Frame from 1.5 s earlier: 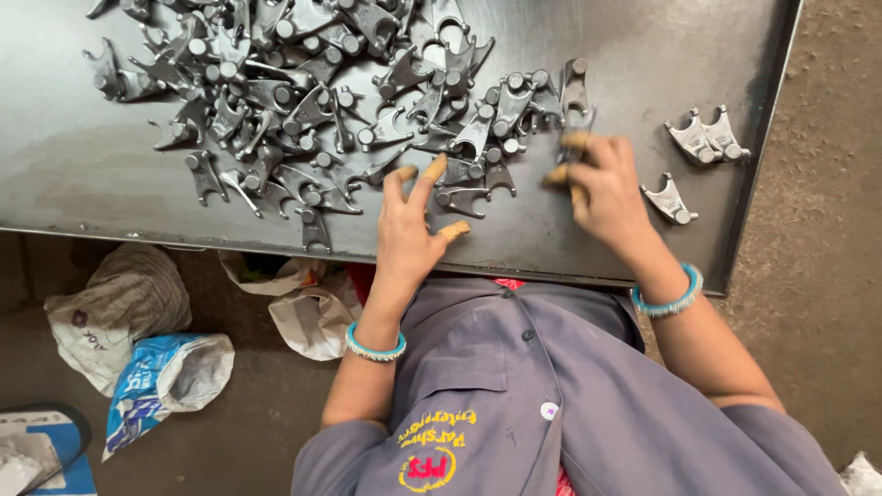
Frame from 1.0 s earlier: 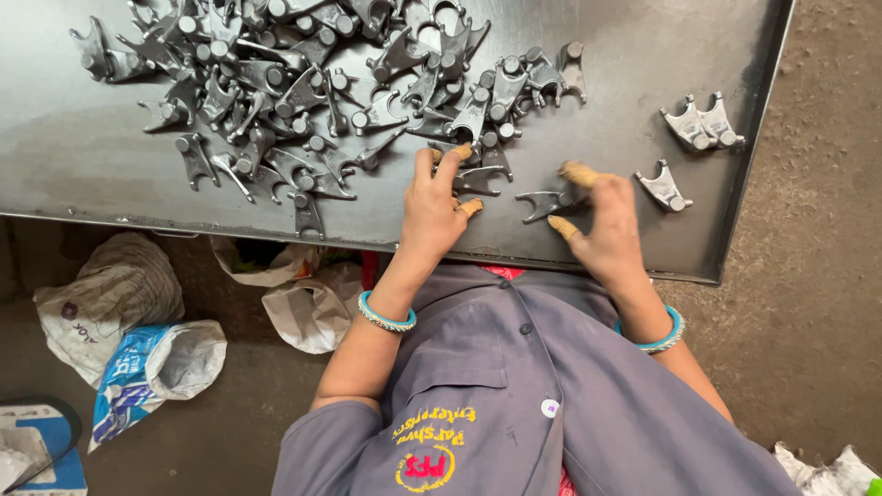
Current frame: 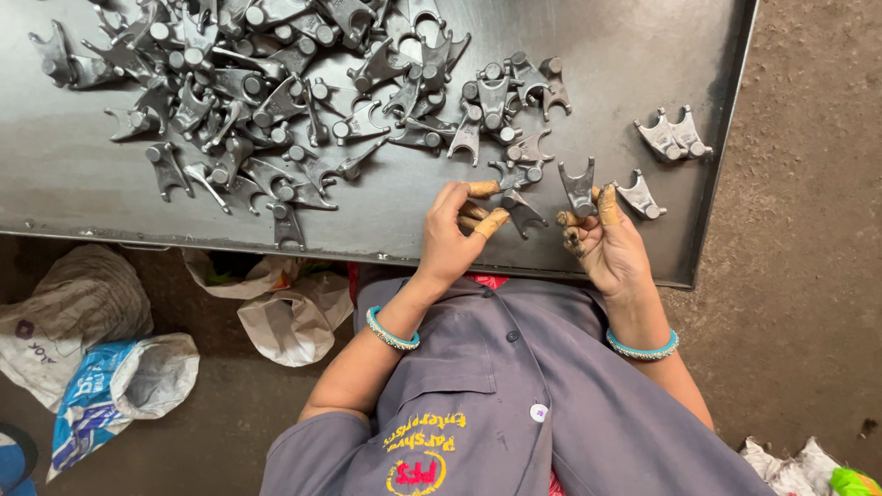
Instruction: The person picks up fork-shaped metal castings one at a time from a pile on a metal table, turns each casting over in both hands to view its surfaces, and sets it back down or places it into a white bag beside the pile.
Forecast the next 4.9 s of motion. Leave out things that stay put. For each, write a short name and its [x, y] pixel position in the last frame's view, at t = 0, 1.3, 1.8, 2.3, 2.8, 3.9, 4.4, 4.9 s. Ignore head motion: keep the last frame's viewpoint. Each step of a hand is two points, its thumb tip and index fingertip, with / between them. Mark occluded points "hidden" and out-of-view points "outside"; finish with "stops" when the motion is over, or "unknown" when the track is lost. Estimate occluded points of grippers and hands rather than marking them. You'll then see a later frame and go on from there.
fork-shaped metal casting: [579, 189] [687, 105] stops
fork-shaped metal casting: [522, 212] [517, 209] [540, 214] [546, 197] [552, 200] [502, 226] [507, 223] hidden
fork-shaped metal casting: [514, 175] [524, 169] [576, 190] [530, 213] [486, 230] [480, 233] [482, 232] [487, 232]
fork-shaped metal casting: [528, 147] [528, 147] [528, 147] [528, 147] [528, 147] [548, 166] [567, 185] [503, 233]
left hand: [503, 215]/[492, 189] [507, 218]/[500, 189] [525, 227]/[520, 197] [495, 198]/[529, 196] [468, 202]/[507, 221] [481, 207]/[513, 220] [487, 205]/[518, 207] [483, 212]/[515, 204]
right hand: [611, 194]/[586, 193] [529, 199]/[534, 180] [598, 195]/[603, 194] [561, 210]/[555, 209] [534, 208]/[556, 188] [533, 177]/[548, 152] [586, 188]/[575, 164] [504, 154]/[521, 121]

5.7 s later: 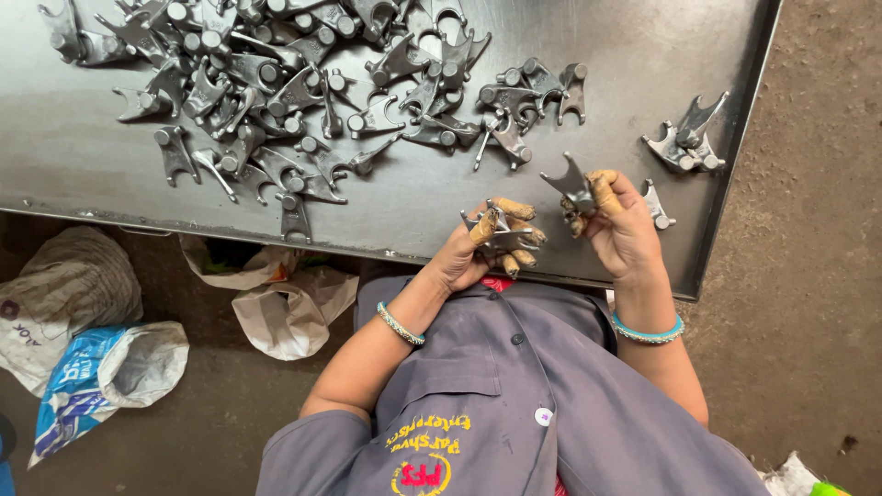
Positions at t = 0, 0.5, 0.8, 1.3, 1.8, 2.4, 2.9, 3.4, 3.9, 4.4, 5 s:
fork-shaped metal casting: [493, 234] [493, 234] [490, 236] [494, 234] [487, 233] [506, 74] hidden hidden hidden hidden hidden
fork-shaped metal casting: [571, 185] [525, 223] hidden hidden hidden hidden hidden hidden hidden hidden hidden
fork-shaped metal casting: [511, 142] [511, 142] [508, 138] [581, 151] [500, 235] hidden hidden hidden hidden hidden hidden
fork-shaped metal casting: [484, 142] [484, 142] [484, 142] [484, 142] [484, 142] [484, 142] [484, 142] [479, 146] [527, 220] [534, 209] [565, 210]
fork-shaped metal casting: hidden hidden hidden hidden hidden hidden hidden [377, 118] [407, 139] stops
left hand: [492, 218]/[524, 210] [495, 235]/[524, 207] [493, 236]/[514, 212] [491, 230]/[523, 210] [471, 228]/[510, 204] [500, 50]/outside unknown
right hand: [602, 187]/[593, 183] [540, 169]/[555, 154] [506, 169]/[526, 144] [589, 173]/[582, 153] [547, 203]/[531, 173] [667, 79]/[686, 75] outside [503, 150]/[488, 113] [554, 222]/[561, 191] [557, 211]/[559, 186] [593, 220]/[607, 181]

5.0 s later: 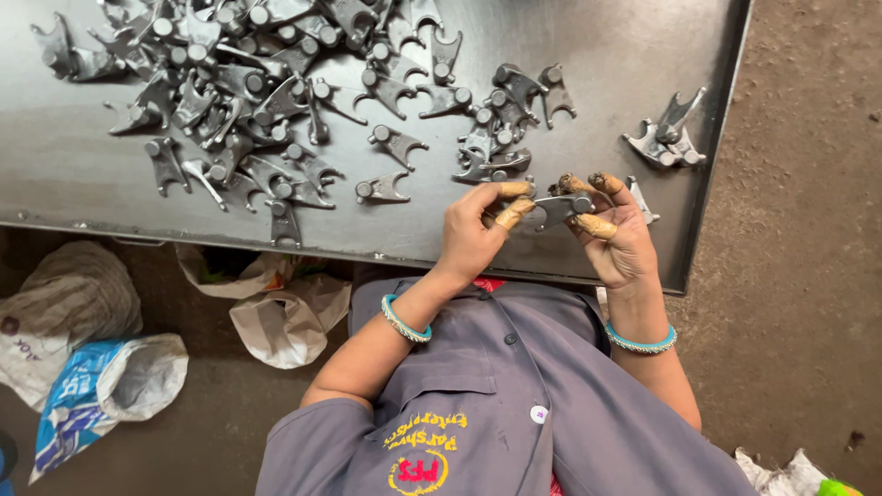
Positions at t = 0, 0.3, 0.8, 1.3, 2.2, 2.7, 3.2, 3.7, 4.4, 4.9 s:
fork-shaped metal casting: [558, 209] [544, 213] [540, 208] [480, 221] hidden hidden hidden hidden hidden hidden
fork-shaped metal casting: hidden hidden hidden [521, 198] [537, 219] [549, 215] [559, 203] [482, 233] [478, 216] [487, 232]
fork-shaped metal casting: [510, 161] [510, 161] [510, 161] [510, 161] [510, 161] [510, 161] [510, 161] [520, 157] [563, 196] [700, 117]
left hand: [521, 206]/[520, 189] [514, 202]/[519, 197] [512, 197]/[517, 204] [473, 190]/[497, 196] [501, 212]/[477, 161] [510, 218]/[482, 176] [501, 204]/[504, 187] [491, 198]/[499, 186] [503, 210]/[496, 183] [510, 250]/[503, 199]
right hand: [587, 218]/[600, 179] [570, 219]/[575, 184] [566, 217]/[557, 210] [538, 215]/[538, 181] [531, 237]/[560, 200] [545, 231]/[579, 206] [587, 204]/[570, 206] [529, 182]/[532, 153] [586, 215]/[594, 186] [693, 143]/[704, 131]

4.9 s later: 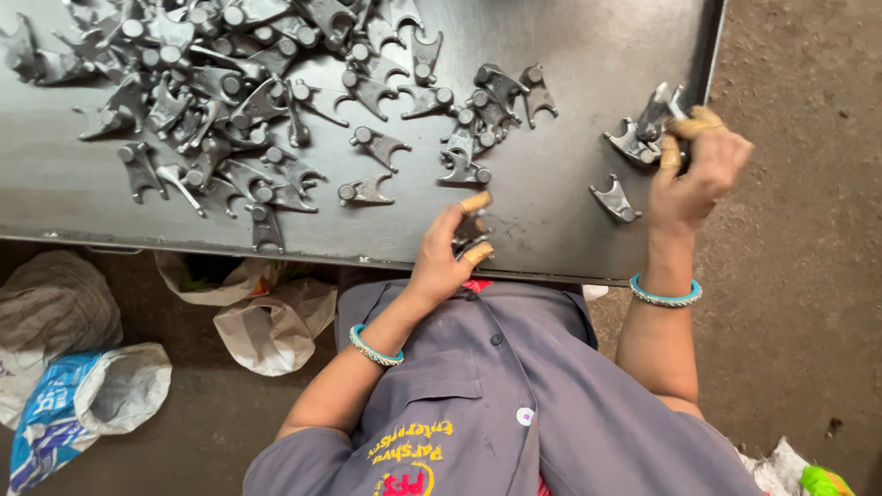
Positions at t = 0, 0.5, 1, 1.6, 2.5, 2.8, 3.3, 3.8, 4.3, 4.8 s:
fork-shaped metal casting: [470, 231] [452, 231] [427, 199] [471, 210] [466, 242] stops
fork-shaped metal casting: [673, 116] [657, 131] stops
fork-shaped metal casting: [464, 171] [464, 171] [490, 193] [529, 212] [480, 245] hidden hidden hidden hidden hidden
fork-shaped metal casting: [460, 143] [460, 143] [460, 143] [488, 162] [489, 164] [522, 195] [556, 194] [485, 218] hidden hidden
fork-shaped metal casting: hidden hidden hidden [509, 159] [507, 149] [490, 160] [490, 160] [490, 160] [500, 156] [500, 176]
left hand: [493, 249]/[484, 199] [463, 222]/[456, 184] [457, 188]/[440, 134] [491, 195]/[481, 147] [451, 195]/[506, 207] [446, 204]/[502, 218] [443, 193]/[504, 210] [443, 194]/[491, 206] [446, 200]/[504, 215] [435, 197]/[502, 218]
right hand: [668, 141]/[677, 129] [544, 179]/[552, 163] [490, 211]/[514, 181] [535, 225]/[565, 199] [505, 182]/[515, 145] [522, 213]/[542, 186] [591, 195]/[569, 192] [515, 175]/[522, 155] [518, 189]/[529, 169] [495, 195]/[514, 185]

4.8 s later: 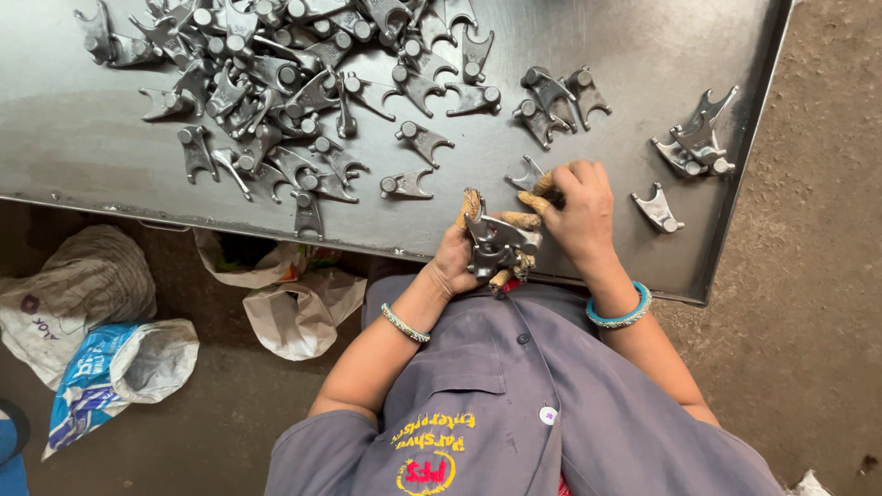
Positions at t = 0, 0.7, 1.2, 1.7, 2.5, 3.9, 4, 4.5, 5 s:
fork-shaped metal casting: [493, 242] [495, 245] [520, 141] hidden hidden hidden hidden hidden hidden
fork-shaped metal casting: [532, 178] [580, 192] [638, 115] hidden hidden hidden hidden hidden hidden
fork-shaped metal casting: hidden hidden hidden hidden [544, 219] [531, 211] [508, 228] [472, 206] [488, 210]
fork-shaped metal casting: hidden hidden hidden hidden [542, 185] [542, 185] [542, 185] [558, 204] [578, 219]
left hand: [467, 195]/[531, 219] [469, 195]/[530, 218] [474, 74]/[555, 73] unknown
right hand: [526, 196]/[545, 188] [611, 188]/[596, 198] [675, 108]/[663, 122] [607, 63]/[598, 32] [545, 226]/[569, 196] [556, 224]/[545, 212] [544, 229]/[549, 206] [554, 214]/[573, 186] [594, 222]/[596, 206]

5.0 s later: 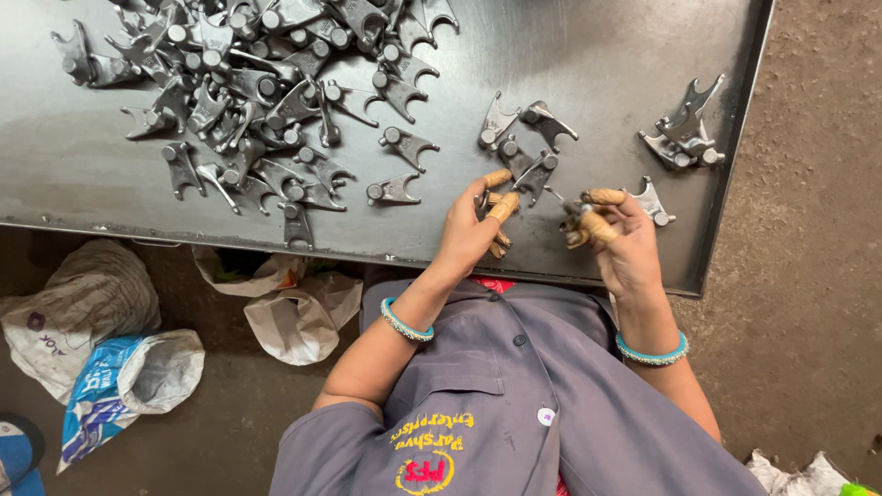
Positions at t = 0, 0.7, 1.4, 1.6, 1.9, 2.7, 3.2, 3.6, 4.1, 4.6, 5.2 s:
fork-shaped metal casting: [485, 209] [496, 239] [491, 248] [489, 246] [490, 245] [490, 247] [492, 245] [494, 244] stops
fork-shaped metal casting: [576, 214] [502, 233] hidden hidden hidden hidden hidden hidden hidden hidden hidden
fork-shaped metal casting: [536, 175] [536, 175] [551, 203] [566, 194] [569, 192] [483, 240] hidden hidden hidden hidden hidden
fork-shaped metal casting: [515, 157] [515, 157] [515, 157] [515, 157] [515, 157] [505, 149] [549, 182] [508, 232] [510, 231] [504, 228] [499, 223]
fork-shaped metal casting: [549, 124] [549, 124] [549, 124] [549, 124] [549, 124] [549, 124] [549, 124] [549, 124] [571, 131] [577, 139] [572, 181]
left hand: [509, 206]/[506, 177] [471, 185]/[529, 208] [468, 199]/[513, 215] [460, 195]/[520, 219] [468, 195]/[528, 203] [467, 190]/[520, 219] [470, 189]/[525, 219] [473, 194]/[532, 207] [475, 196]/[522, 216] [476, 192]/[530, 214] [481, 199]/[534, 205]
right hand: [592, 216]/[593, 200] [555, 195]/[559, 179] [543, 218]/[568, 185] [577, 199]/[584, 188] [598, 186]/[582, 193] [507, 165]/[524, 138] [579, 165]/[568, 153] [545, 167]/[554, 157] [589, 147]/[599, 126] [573, 155]/[597, 124] [594, 180]/[584, 149]

